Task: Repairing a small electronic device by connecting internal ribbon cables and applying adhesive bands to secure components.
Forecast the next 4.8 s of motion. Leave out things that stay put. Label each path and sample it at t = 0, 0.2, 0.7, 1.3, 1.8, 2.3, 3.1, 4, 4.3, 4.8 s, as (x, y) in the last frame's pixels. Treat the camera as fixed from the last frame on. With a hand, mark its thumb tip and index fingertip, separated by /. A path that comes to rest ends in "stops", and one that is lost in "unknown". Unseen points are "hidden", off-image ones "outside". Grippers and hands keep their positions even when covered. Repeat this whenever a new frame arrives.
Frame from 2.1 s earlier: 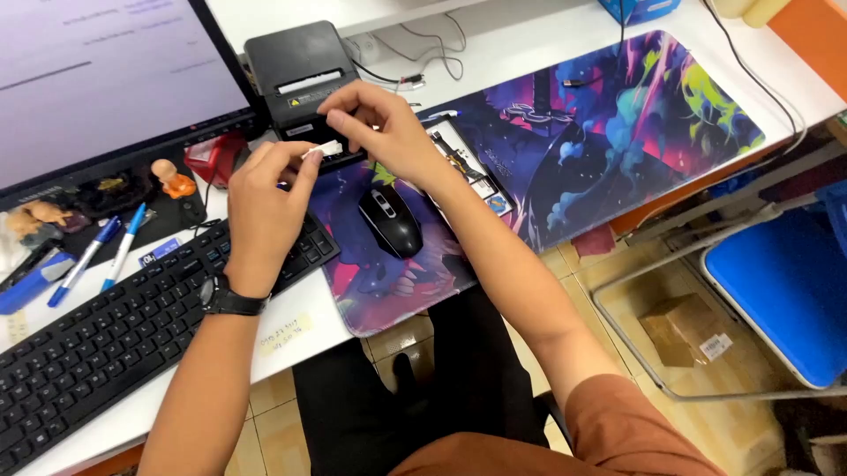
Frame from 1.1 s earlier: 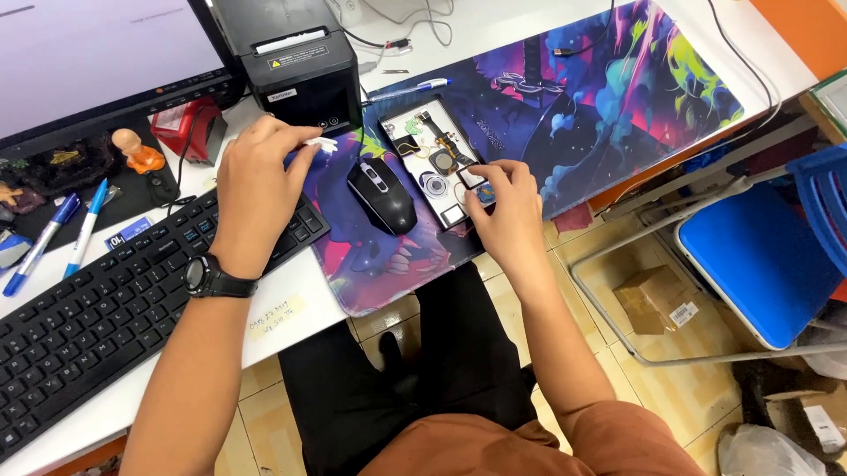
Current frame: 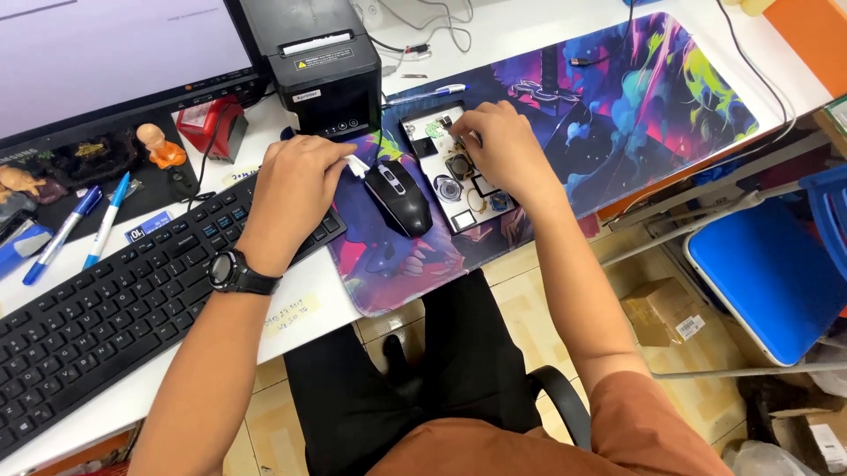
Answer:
small black square panel: (423, 147) (423, 147) (431, 154) (434, 120) (460, 96) (451, 96) (383, 141) stops
left hand: (340, 163)/(352, 153) (332, 169)/(351, 156) (326, 168)/(351, 154) (330, 153)/(352, 139) (342, 144)/(355, 125) (367, 150)/(374, 137) (370, 149)/(374, 146) (393, 165)/(385, 132) (387, 160)/(384, 127) (390, 162)/(379, 128)
right hand: (470, 140)/(458, 136) (438, 145)/(433, 135) (433, 154)/(433, 147) (429, 133)/(431, 122) (458, 103)/(458, 101) (439, 112)/(439, 101) (391, 137)/(376, 132) (387, 159)/(370, 122) (392, 147)/(370, 118) (395, 147)/(377, 113)

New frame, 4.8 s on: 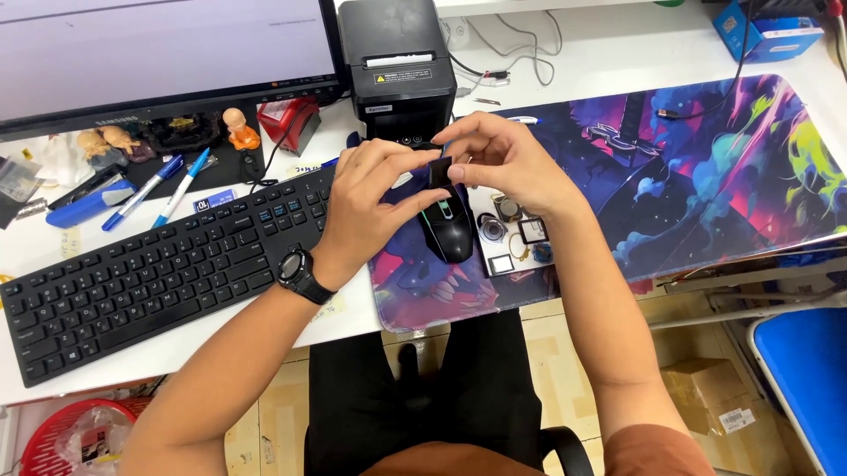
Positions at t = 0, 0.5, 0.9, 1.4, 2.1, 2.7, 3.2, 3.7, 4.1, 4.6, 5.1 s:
small black square panel: (439, 172) (443, 163) (444, 158) (462, 157) (495, 158) (494, 158) (494, 166) (495, 175) (496, 183) stops
left hand: (442, 188)/(437, 154) (438, 177)/(441, 146) (434, 170)/(437, 147) (432, 168)/(435, 148) (434, 172)/(431, 185) stops
right hand: (449, 173)/(440, 136) (452, 169)/(444, 129) (452, 166)/(442, 131) (466, 152)/(460, 132) (473, 173)/(469, 159) (473, 173)/(474, 165) (471, 171)/(471, 165) (470, 172)/(470, 166) (474, 159)/(476, 158) stops

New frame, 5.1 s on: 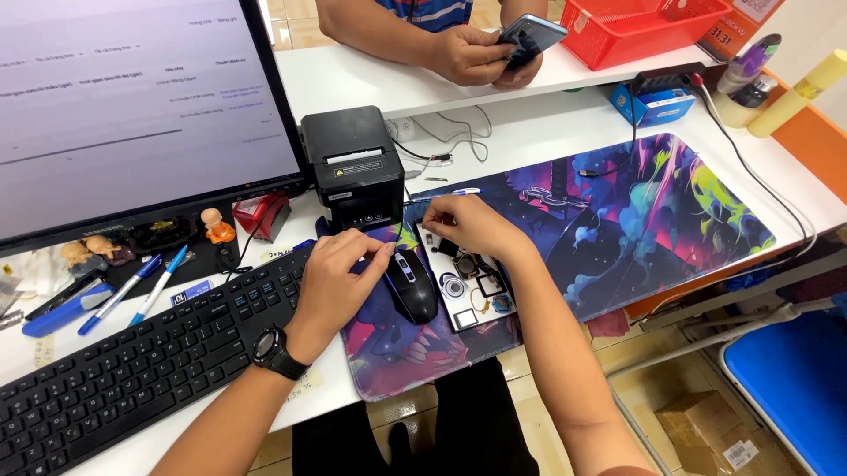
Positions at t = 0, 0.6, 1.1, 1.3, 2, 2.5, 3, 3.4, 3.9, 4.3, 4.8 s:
tiny metal component: hidden hidden hidden hidden (431, 242) (431, 242) (433, 241) (434, 233) (433, 237) (431, 238) (429, 222)
right hand: (428, 228)/(427, 228) (429, 230)/(426, 228) (432, 221)/(430, 222) (433, 219)/(429, 222) (436, 229)/(429, 226) (438, 230)/(433, 224) (431, 246)/(432, 235) (435, 240)/(434, 232) (440, 232)/(437, 226) (429, 240)/(433, 236) (433, 222)/(434, 222)

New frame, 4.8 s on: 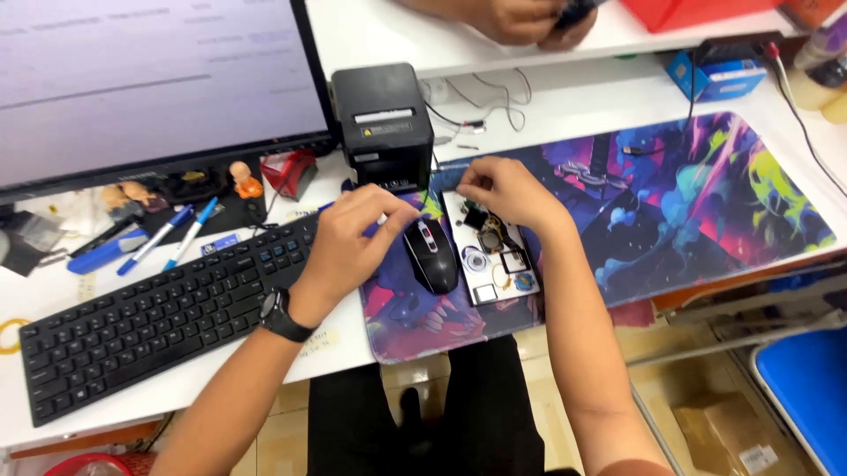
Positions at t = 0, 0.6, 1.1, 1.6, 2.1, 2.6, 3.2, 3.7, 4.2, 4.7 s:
tiny metal component: (458, 190) (451, 191) (435, 191) (435, 195) (436, 197) (439, 200) (436, 203) (466, 184) (468, 197) hidden
left hand: (413, 207)/(413, 220) outside (440, 205)/(442, 179) (429, 208)/(439, 197) (430, 207)/(442, 189) (433, 212)/(450, 189) (429, 214)/(447, 188) (423, 210)/(440, 182) (424, 209)/(434, 187) (425, 202)/(428, 197)
right hand: (462, 191)/(462, 191) (456, 194)/(461, 194) (443, 198)/(439, 195) (439, 207)/(428, 181) (442, 195)/(432, 183) (439, 213)/(434, 195) (436, 214)/(434, 196) (467, 190)/(464, 180) (469, 194)/(465, 191) (478, 228)/(481, 210)

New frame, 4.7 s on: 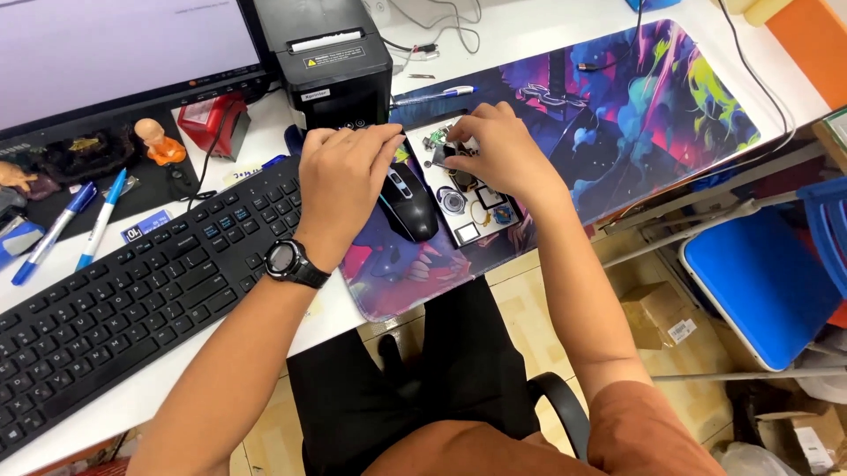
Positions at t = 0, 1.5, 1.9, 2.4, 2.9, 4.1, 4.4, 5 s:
small black square panel: (443, 155) (413, 144) (411, 142) (413, 145) (414, 145) (457, 157) stops
yellow rubber band: (480, 214) (480, 214) (480, 214) (480, 214) (479, 209) (505, 190) (512, 225) (512, 261)
left hand: (398, 138)/(400, 131) (418, 162)/(408, 130) (416, 158)/(403, 127) (415, 162)/(406, 132) (416, 162)/(407, 132) (451, 163)/(462, 132) (538, 255)/(527, 210) (474, 308)/(475, 332)
right hand: (452, 162)/(452, 142) (478, 146)/(470, 132) (466, 153)/(464, 149) (491, 189)/(488, 186) (478, 207)/(476, 197) (524, 189)/(518, 181) (522, 234)/(520, 219) (545, 228)/(538, 231)

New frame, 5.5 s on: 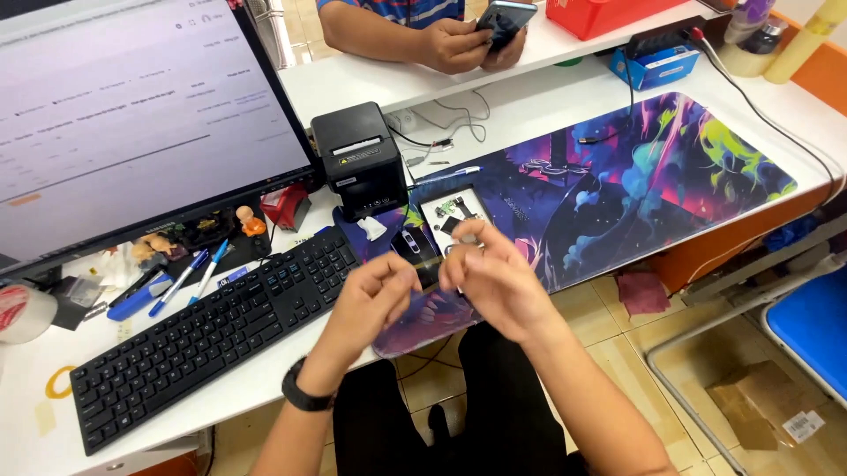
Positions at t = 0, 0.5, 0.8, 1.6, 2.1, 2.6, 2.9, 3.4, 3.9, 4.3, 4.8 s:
yellow rubber band: (431, 270) (394, 213) (375, 185) (361, 183) (363, 163) (370, 190) hidden hidden hidden hidden (358, 169)
left hand: (409, 270)/(418, 285) (388, 192)/(369, 194) (390, 215)/(375, 211) (353, 188)/(361, 182) (376, 198)/(370, 183) (361, 194)/(378, 199) (338, 186)/(367, 190) (345, 181)/(363, 167) (355, 186)/(365, 180) (358, 191)/(361, 189) (362, 193)/(359, 180)
right hand: (470, 259)/(456, 234) (366, 140)/(361, 133) (384, 153)/(371, 151) (368, 180)/(347, 155) (391, 138)/(364, 107) (372, 189)/(354, 173) (361, 207)/(342, 186) (360, 211)/(337, 173) (357, 216)/(340, 195) (362, 204)/(341, 187) (374, 168)/(359, 111)

